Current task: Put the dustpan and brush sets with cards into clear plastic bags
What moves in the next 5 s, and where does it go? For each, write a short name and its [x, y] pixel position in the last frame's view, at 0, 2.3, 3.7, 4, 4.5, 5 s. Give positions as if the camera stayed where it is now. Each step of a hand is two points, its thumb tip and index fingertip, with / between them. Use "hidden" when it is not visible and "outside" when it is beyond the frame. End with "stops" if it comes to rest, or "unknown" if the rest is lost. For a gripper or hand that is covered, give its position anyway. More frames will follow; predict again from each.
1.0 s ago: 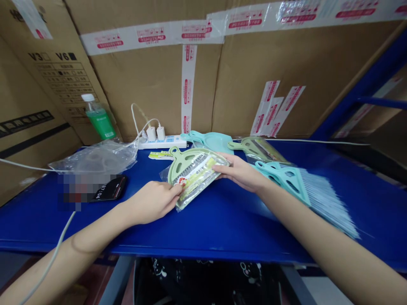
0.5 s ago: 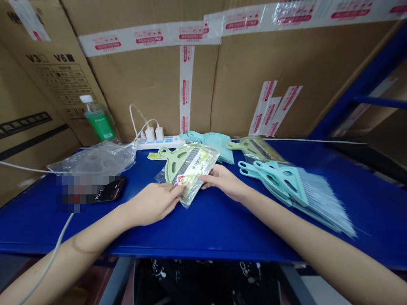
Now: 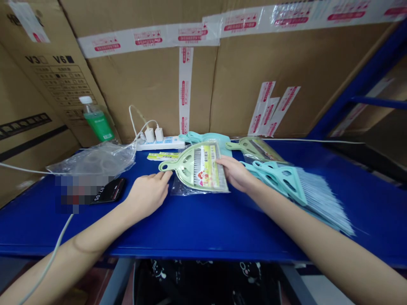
bagged green dustpan and brush set: [198, 168] [263, 146] [267, 144] stops
light blue dustpan: [214, 140] [214, 140] [221, 144] [222, 146] [207, 179] [207, 204]
light blue hand brush: [295, 184] [295, 184] [299, 183] [291, 181] [261, 177] [222, 185]
left hand: [165, 185]/[170, 178] [167, 186]/[167, 183] [215, 153]/[215, 157] [216, 152]/[215, 156] [204, 203]/[203, 201] [215, 226]/[216, 221]
right hand: [212, 161]/[203, 155] [261, 143]/[258, 146] [261, 170]/[257, 167] [250, 162]/[247, 160] [214, 168]/[208, 161] [192, 188]/[183, 175]

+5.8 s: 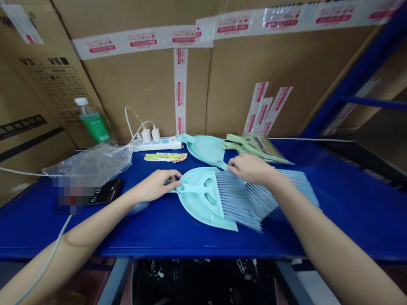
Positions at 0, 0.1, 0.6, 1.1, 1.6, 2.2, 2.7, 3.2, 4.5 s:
light blue hand brush: [216, 194] [216, 194] [214, 193] [213, 187] [208, 183] [207, 188] [196, 188] [192, 188] [198, 199]
light blue hand brush: [251, 182] [251, 182] [252, 177] [255, 167] [255, 164] [270, 167] [265, 184] [261, 178] [261, 178]
left hand: [181, 183]/[183, 183] [181, 183]/[183, 183] [180, 186]/[185, 185] [177, 187]/[182, 184] [173, 187]/[180, 188] [171, 184]/[178, 186] [162, 177]/[168, 180] [159, 187]/[167, 188] [180, 180]/[178, 186]
right hand: [228, 167]/[229, 171] [225, 165]/[228, 171] [222, 158]/[222, 164] [233, 146]/[231, 152] [243, 141]/[242, 144] [235, 158]/[236, 167] [234, 169]/[233, 178] [199, 200]/[191, 172] [195, 211]/[190, 174]

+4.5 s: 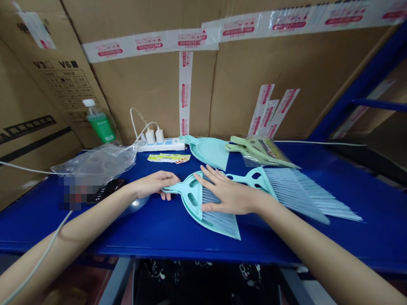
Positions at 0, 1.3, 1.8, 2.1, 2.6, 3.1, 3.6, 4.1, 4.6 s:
light blue dustpan: [205, 205] [203, 202] [199, 201] stops
light blue hand brush: [201, 201] [199, 197] [195, 199] stops
yellow-green label card: hidden hidden hidden hidden [171, 158] [172, 158] [177, 162] [207, 193] [209, 197]
left hand: [183, 181]/[181, 187] [176, 184]/[178, 188] [171, 186]/[171, 191] [165, 177]/[162, 186] [171, 171]/[174, 171] [179, 169]/[188, 166] [176, 166]/[181, 166] [196, 203]/[202, 212] [202, 217]/[205, 220]
right hand: [198, 212]/[193, 176] [197, 219]/[189, 182] [199, 225]/[186, 185] [200, 211]/[189, 184] [200, 194]/[190, 182] [201, 194]/[189, 182] [204, 183]/[195, 178] [205, 175]/[200, 171] [206, 183]/[201, 177]

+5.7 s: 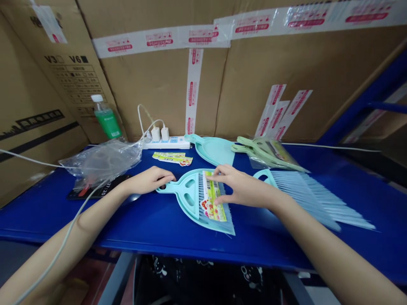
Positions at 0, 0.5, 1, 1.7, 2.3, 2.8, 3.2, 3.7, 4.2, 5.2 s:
light blue dustpan: [202, 200] [202, 200] [202, 200] [205, 201] [217, 195] [212, 196] [212, 197] [213, 193] [215, 184] [210, 187]
light blue hand brush: [198, 196] [198, 195] [198, 195] [201, 197] [214, 190] [208, 192] [208, 193] [208, 189] [211, 182] [205, 184]
yellow-green label card: [214, 197] [215, 197] [215, 197] [215, 197] [229, 190] [223, 190] [222, 190] [224, 186] [224, 179] [219, 182]
clear plastic bag: hidden [106, 158] [116, 162] [133, 167] [148, 179] [149, 180] [149, 179] [154, 184] [153, 183] [161, 183]
left hand: [174, 179]/[174, 187] [141, 162]/[141, 162] unknown
right hand: [212, 201]/[202, 180] [212, 175]/[206, 167] [214, 174]/[208, 170] [216, 171]/[213, 175] [223, 161]/[223, 165] [216, 179]/[215, 169] [215, 175]/[215, 171] [217, 177]/[213, 167] [222, 169]/[217, 162] [216, 171]/[211, 162]

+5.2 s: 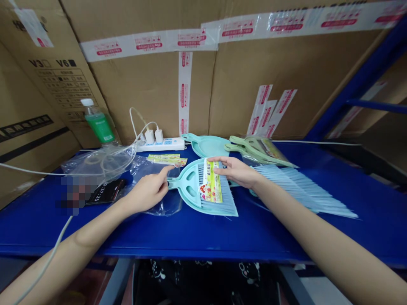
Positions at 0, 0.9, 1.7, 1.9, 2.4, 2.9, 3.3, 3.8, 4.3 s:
light blue dustpan: [204, 187] [198, 187] [200, 185] [198, 188] [196, 190] [194, 192] [189, 192] [189, 192] [178, 190]
light blue hand brush: [200, 185] [195, 183] [196, 182] [194, 185] [193, 186] [191, 189] [186, 189] [186, 189] [175, 187]
yellow-green label card: [212, 181] [209, 181] [210, 179] [208, 182] [206, 183] [208, 187] [203, 188] [201, 188] [190, 186]
clear plastic bag: [156, 186] [159, 192] [165, 190] [165, 192] [167, 192] [169, 193] [169, 192] [170, 192] [178, 192]
left hand: [165, 184]/[174, 170] [144, 171]/[149, 162] [141, 177]/[148, 164] [147, 180]/[154, 166] [152, 178]/[160, 163] [154, 179]/[163, 165] [147, 177]/[157, 164] [147, 177]/[156, 164] [139, 173]/[148, 166]
right hand: [209, 171]/[205, 162] [208, 171]/[203, 162] [209, 169]/[204, 161] [207, 172]/[202, 163] [205, 172]/[201, 164] [205, 170]/[201, 167] [203, 175]/[199, 170] [203, 171]/[197, 162] [204, 172]/[200, 163]

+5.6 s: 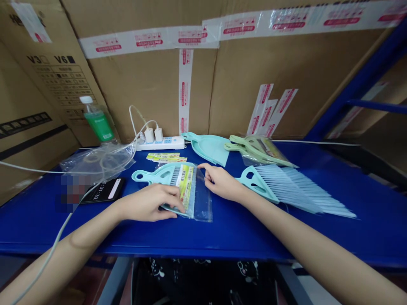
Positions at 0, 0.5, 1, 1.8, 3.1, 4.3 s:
light blue dustpan: [173, 186] [174, 186] [177, 186] [183, 194] [190, 177] [189, 177]
light blue hand brush: [172, 180] [172, 180] [176, 181] [182, 189] [190, 174] [189, 174]
yellow-green label card: [184, 187] [186, 187] [188, 189] [189, 201] [190, 184] [189, 185]
clear plastic bag: [184, 193] [185, 194] [187, 195] [189, 209] [192, 188] [191, 188]
left hand: [177, 215]/[186, 216] [176, 217]/[185, 220] [176, 217]/[185, 222] [170, 225]/[173, 241] [174, 206]/[178, 202] [169, 198]/[174, 201]
right hand: [206, 180]/[195, 170] [207, 182]/[202, 176] [210, 179]/[212, 182] [210, 171]/[206, 172] [204, 199]/[206, 195] [212, 196]/[208, 200]

